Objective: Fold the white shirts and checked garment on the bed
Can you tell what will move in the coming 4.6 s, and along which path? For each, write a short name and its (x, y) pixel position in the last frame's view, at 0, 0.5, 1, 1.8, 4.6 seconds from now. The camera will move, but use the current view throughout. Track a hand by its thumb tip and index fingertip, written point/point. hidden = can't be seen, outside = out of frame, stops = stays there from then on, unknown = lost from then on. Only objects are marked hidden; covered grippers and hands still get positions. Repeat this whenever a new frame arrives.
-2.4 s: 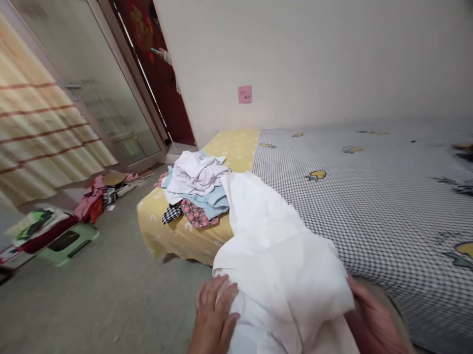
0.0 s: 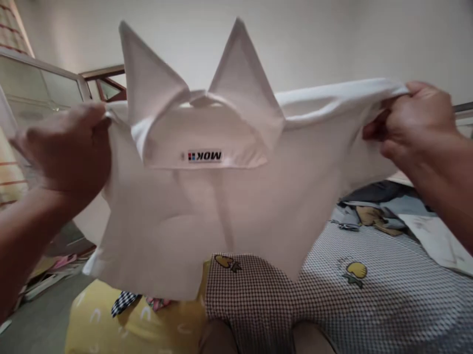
white collared shirt: (225, 216) (259, 219) (266, 261) (264, 259) (283, 316)
right hand: (395, 86)/(372, 104) (373, 116)/(365, 117) (310, 197)/(314, 194) (283, 228)/(279, 221) (387, 340)/(371, 338)

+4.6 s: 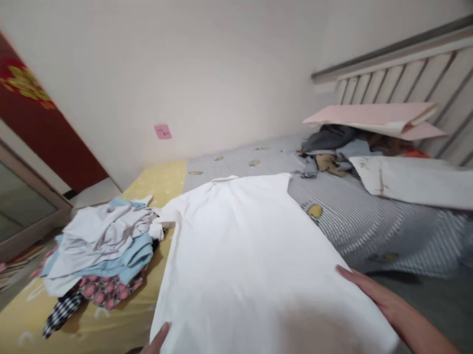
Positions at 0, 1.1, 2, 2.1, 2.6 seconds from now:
white collared shirt: (251, 270) (247, 243) (233, 223) stops
right hand: (334, 272)/(319, 269) (321, 241)/(318, 236) (236, 218)/(234, 210) stops

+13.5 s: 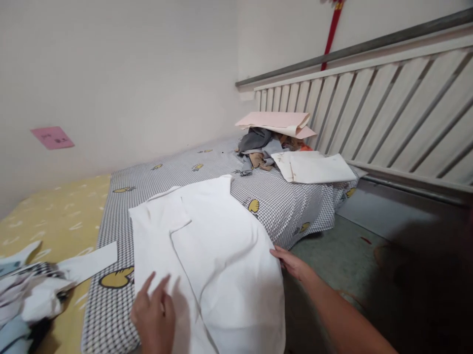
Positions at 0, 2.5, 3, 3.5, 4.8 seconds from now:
white collared shirt: (211, 265) (200, 242) (183, 253) (202, 279) (201, 281)

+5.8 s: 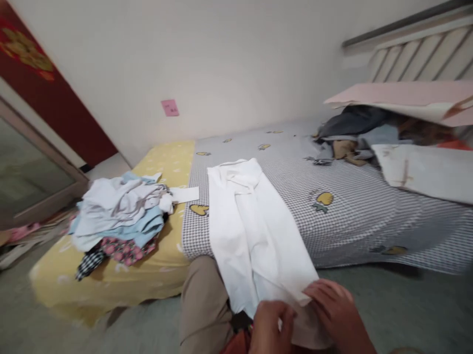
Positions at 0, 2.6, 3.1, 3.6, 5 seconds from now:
white collared shirt: (255, 241) (253, 259) (254, 257) (249, 225) (241, 217)
right hand: (313, 300)/(302, 295) (330, 320)/(314, 305) (323, 312)/(308, 304) (282, 219)/(275, 216) (239, 219)/(234, 210)

